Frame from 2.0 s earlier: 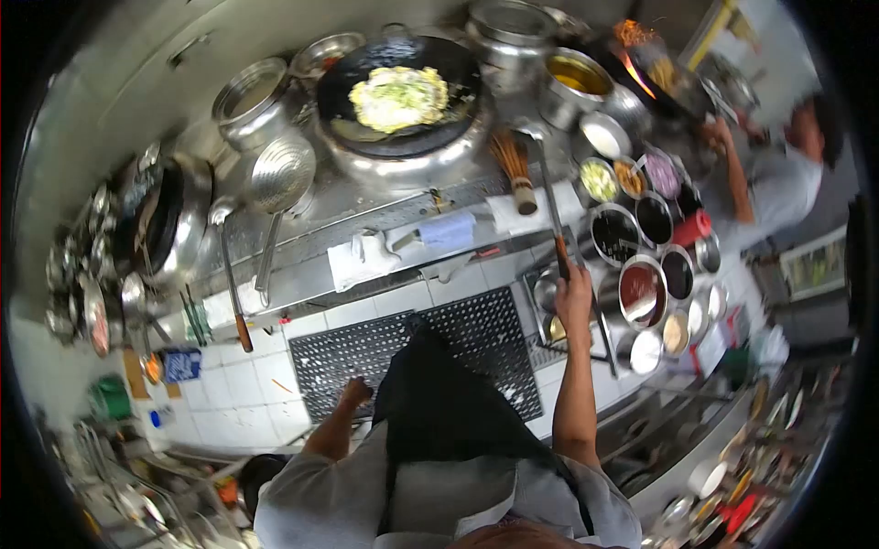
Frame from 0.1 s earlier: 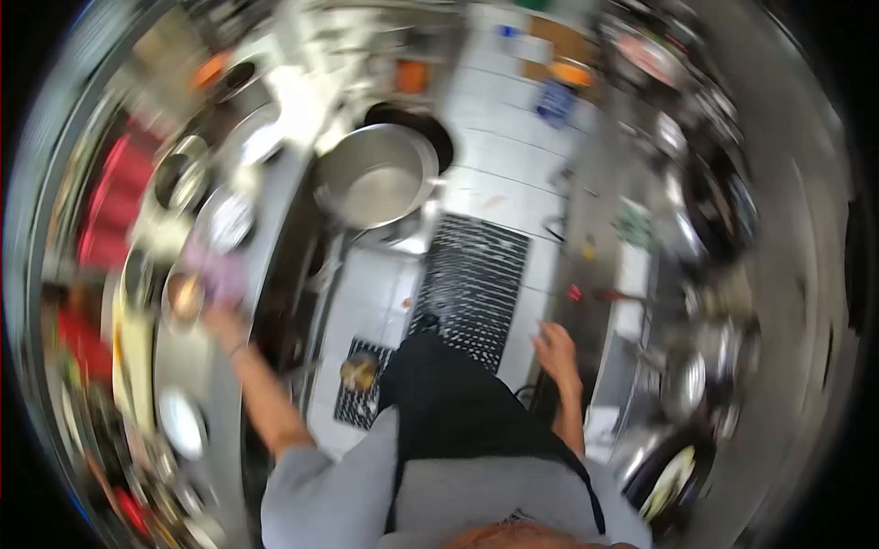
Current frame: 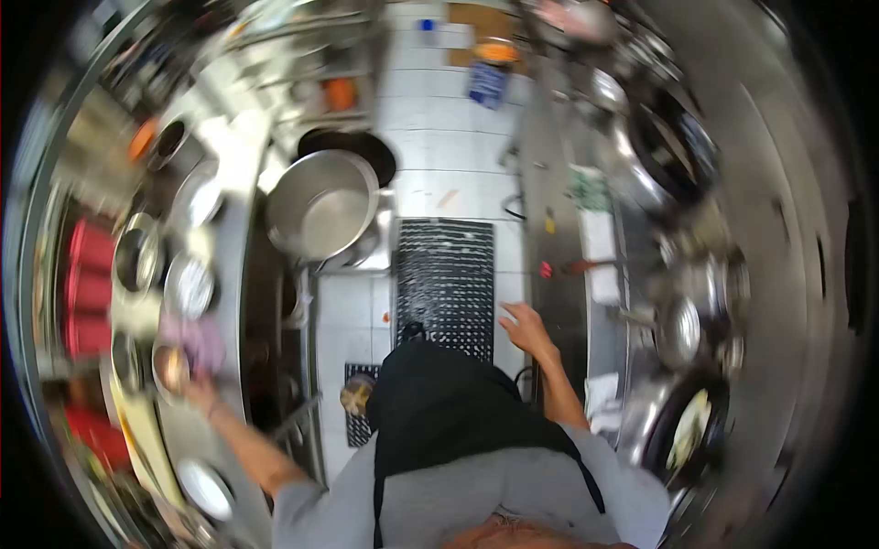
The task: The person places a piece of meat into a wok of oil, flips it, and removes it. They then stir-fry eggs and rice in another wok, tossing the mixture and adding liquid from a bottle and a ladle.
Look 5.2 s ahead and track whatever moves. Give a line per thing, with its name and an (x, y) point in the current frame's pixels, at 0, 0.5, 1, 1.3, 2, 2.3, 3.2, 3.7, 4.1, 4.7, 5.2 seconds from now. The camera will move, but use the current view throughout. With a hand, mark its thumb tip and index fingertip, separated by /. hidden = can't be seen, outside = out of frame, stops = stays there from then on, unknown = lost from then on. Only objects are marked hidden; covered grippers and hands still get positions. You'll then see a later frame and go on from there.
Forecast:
small steel bowl: (172, 368) (173, 378) (238, 253) (317, 180) (416, 84) (485, 87) (561, 129) (603, 132) (602, 120) (603, 105) (588, 102)
slab of pork meat: (173, 368) (180, 383) (260, 242) (339, 169) (424, 83) (478, 95) (543, 142) (581, 158) (574, 151) (666, 140) (665, 148)
fine mesh skimmer with wire handle: (669, 144) (669, 144) (669, 144) (669, 144) (669, 144) (669, 144) (689, 239) (668, 252) stops
left hand: (197, 364)/(185, 371) (190, 341)/(192, 352) (270, 262)/(278, 265) (322, 196)/(324, 196) (408, 78)/(404, 75) (471, 76)/(464, 74) (542, 114)/(538, 111) (578, 130)/(574, 130) (575, 126)/(572, 125) (580, 118)/(580, 118) (563, 110)/(560, 111)
right hand: (502, 319)/(503, 305) (527, 224)/(524, 228) (520, 237)/(522, 242) (518, 242)/(519, 249) (528, 232)/(522, 236) (601, 197)/(601, 202) (636, 255)/(650, 259) (611, 156)/(621, 160) (579, 137)/(596, 135) (664, 120)/(671, 108) (621, 129)/(624, 125)

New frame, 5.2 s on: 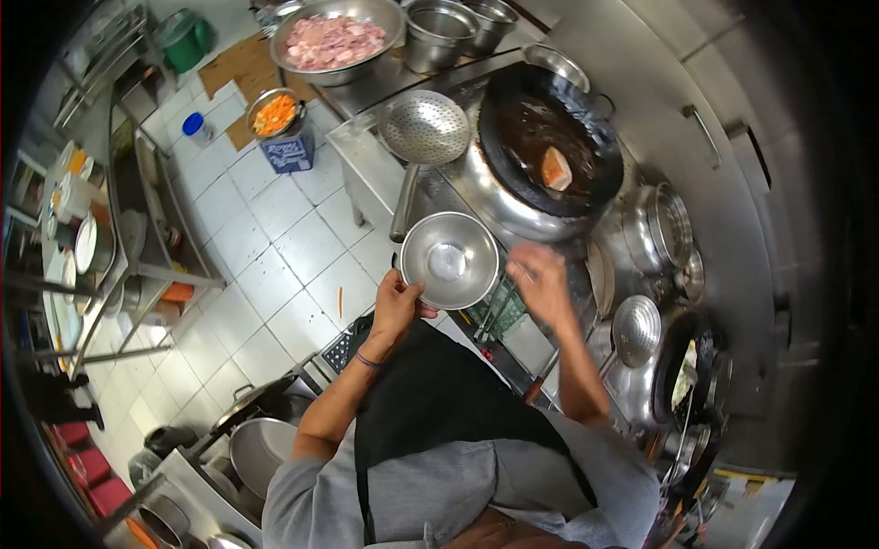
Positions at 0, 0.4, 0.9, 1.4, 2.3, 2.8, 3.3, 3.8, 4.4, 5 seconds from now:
small steel bowl: (449, 261) (337, 308) (272, 540) outside outside outside outside hidden hidden hidden
left hand: (421, 282)/(417, 282) (322, 336)/(320, 342) (289, 538)/(285, 538) outside (470, 340)/(458, 343) (461, 314)/(459, 317) (465, 307)/(467, 304) (476, 330)/(474, 327) (481, 344)/(478, 341) (481, 346)/(477, 342)
right hand: (513, 267)/(515, 254) (445, 323)/(439, 308) (421, 330)/(414, 321) (420, 349)/(414, 341) (552, 375)/(549, 367) (548, 380)/(550, 374) (543, 370)/(550, 364) (552, 380)/(558, 375) (551, 400)/(558, 395) (548, 390)/(564, 383)

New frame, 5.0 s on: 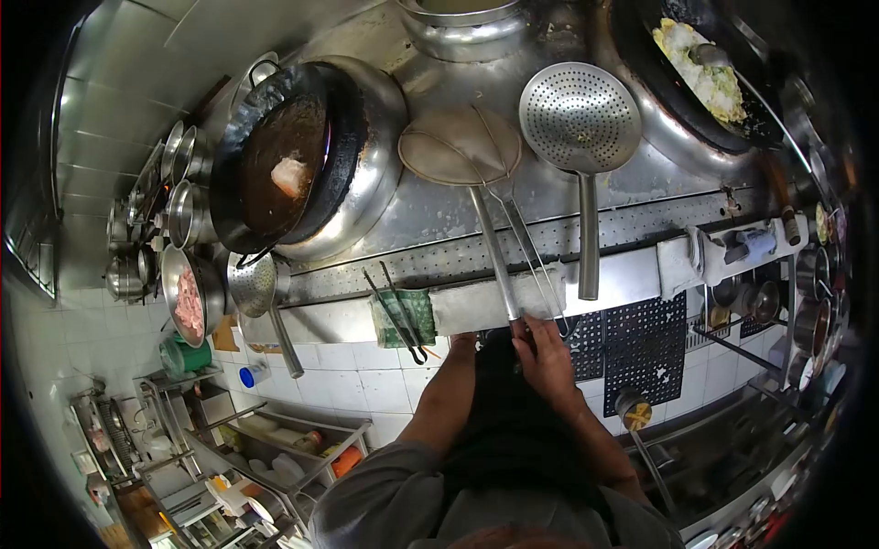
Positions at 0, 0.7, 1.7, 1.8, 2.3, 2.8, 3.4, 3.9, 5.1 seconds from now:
fine mesh skimmer with wire handle: (460, 148) (460, 148) (304, 190) (297, 195) (280, 195) (268, 171) (261, 160) (281, 162) (281, 162)
left hand: (485, 310)/(482, 307) (486, 310)/(482, 307) (454, 348)/(446, 343) (449, 358)/(442, 353) (441, 389)/(436, 388) (424, 370)/(425, 373) (433, 382)/(429, 380) (437, 375)/(430, 369) (521, 402)/(527, 394)
right hand: (519, 342)/(530, 316) (531, 270)/(536, 244) (450, 287)/(391, 243) (410, 266)/(360, 228) (376, 298)/(330, 264) (368, 285)/(317, 249) (333, 274)/(295, 243) (310, 349)/(305, 318) (671, 415)/(673, 405)

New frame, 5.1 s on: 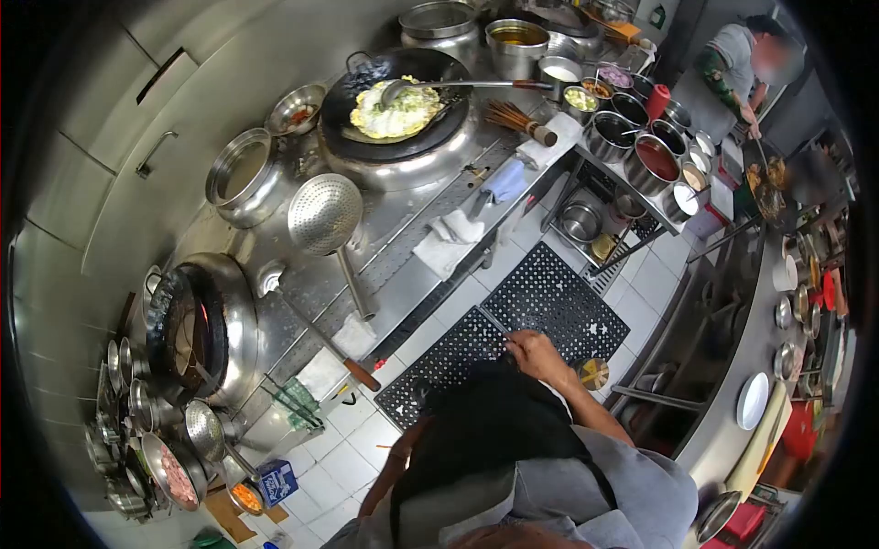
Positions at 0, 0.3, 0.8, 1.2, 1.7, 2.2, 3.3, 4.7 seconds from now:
long metal ladle with dark wooden handle: (470, 84) (470, 84) (470, 84) (470, 84) (475, 88) (486, 106) (467, 95) (440, 71)
black stir-fry wok with loop handles: (397, 102) (397, 102) (397, 102) (396, 105) (397, 108) (394, 130) (373, 125) (394, 105)
egg and rice mixture: (396, 110) (396, 110) (396, 110) (395, 107) (399, 107) (398, 127) (382, 125) (394, 106)
left hand: (428, 424)/(432, 416) (451, 391)/(449, 383) (459, 152)/(454, 164) (450, 100)/(437, 108) (465, 101)/(451, 112) (475, 126)/(472, 137) (446, 115)/(444, 128) (441, 103)/(439, 122)
right hand: (510, 346)/(508, 338) (523, 301)/(521, 292) (524, 279)/(524, 276) (542, 246)/(543, 244) (532, 201)/(535, 208) (531, 193)/(534, 195) (531, 190)/(533, 193) (455, 82)/(450, 82)

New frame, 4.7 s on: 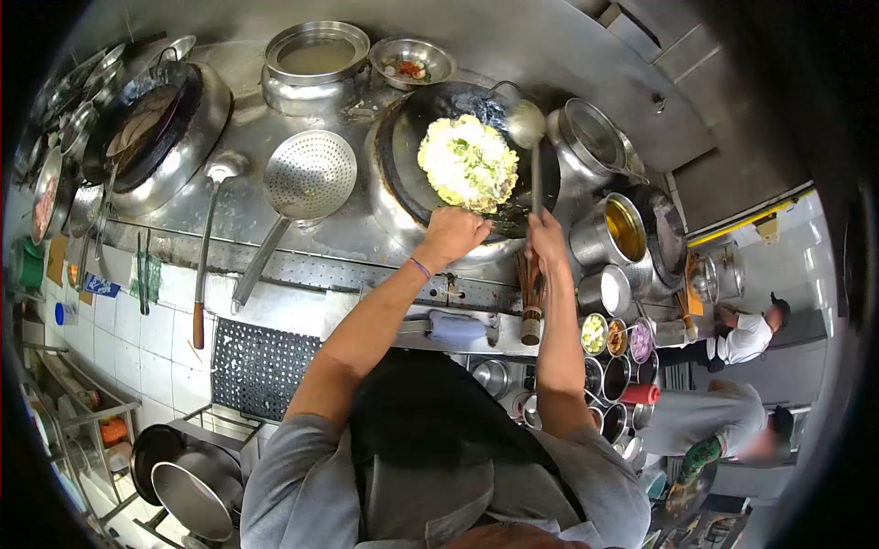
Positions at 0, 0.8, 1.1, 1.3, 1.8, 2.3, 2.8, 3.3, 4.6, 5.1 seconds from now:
long metal ladle with dark wooden handle: (536, 185) (514, 248) (526, 250) (527, 233) (552, 207) (536, 153) (557, 135) (517, 118) (552, 168) (564, 182)
black stir-fry wok with loop handles: (471, 161) (456, 169) (448, 184) (451, 185) (453, 159) (461, 154) (472, 158) (476, 157) (472, 161) (482, 173)
egg and rice mixture: (468, 162) (454, 166) (440, 176) (479, 125) (446, 159) (454, 154) (464, 156) (467, 157) (477, 166) (488, 154)
left hand: (491, 225)/(470, 234) (485, 239)/(468, 244) (487, 239)/(470, 245) (462, 278)/(449, 283) (479, 224)/(467, 232) (475, 225)/(466, 231) (476, 222)/(465, 230) (479, 223)/(466, 231) (506, 242)/(489, 253) (495, 264)/(481, 271)
right hand: (529, 218)/(526, 210) (545, 317)/(545, 285) (557, 312)/(557, 278) (534, 309)/(546, 277) (549, 209)/(556, 197) (560, 128)/(551, 156) (573, 98)/(568, 119) (512, 93)/(509, 112) (563, 118)/(561, 147) (574, 141)/(568, 170)

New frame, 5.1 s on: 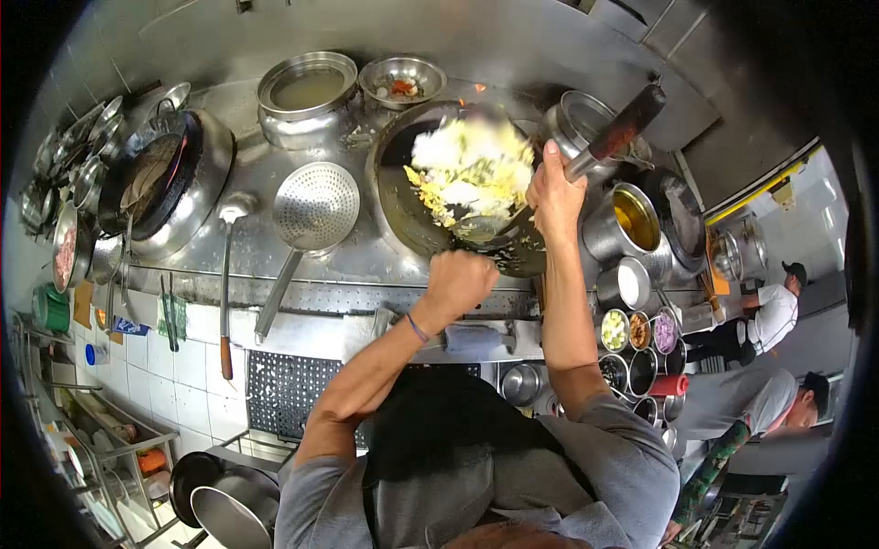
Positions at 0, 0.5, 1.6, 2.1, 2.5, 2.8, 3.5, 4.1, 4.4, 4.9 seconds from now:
long metal ladle with dark wooden handle: (556, 184) (588, 174) (501, 146) (536, 188) (542, 184) (572, 186) (633, 200) (489, 170) (478, 146) (568, 167)
black stir-fry wok with loop handles: (467, 189) (473, 185) (475, 167) (468, 173) (479, 180) (477, 185) (487, 189) (496, 180) (504, 184) (505, 186)
egg and rice mixture: (471, 169) (481, 145) (462, 172) (464, 173) (469, 181) (486, 173) (481, 201) (501, 190) (507, 193) (495, 195)
left hand: (494, 276)/(483, 284) (487, 278)/(474, 288) (486, 236)/(475, 245) (489, 237)/(477, 244) (493, 260)/(483, 268) (486, 272)/(474, 281) (482, 237)/(469, 242) (484, 240)/(470, 242) (482, 235)/(466, 237) (480, 234)/(464, 238)
right hand: (553, 143)/(552, 173) (581, 139)/(578, 169) (485, 130)/(490, 151) (534, 145)/(533, 171) (545, 144)/(544, 175) (559, 154)/(552, 180) (628, 170)/(610, 192) (486, 119)/(484, 128) (470, 119)/(471, 131) (569, 135)/(561, 149)

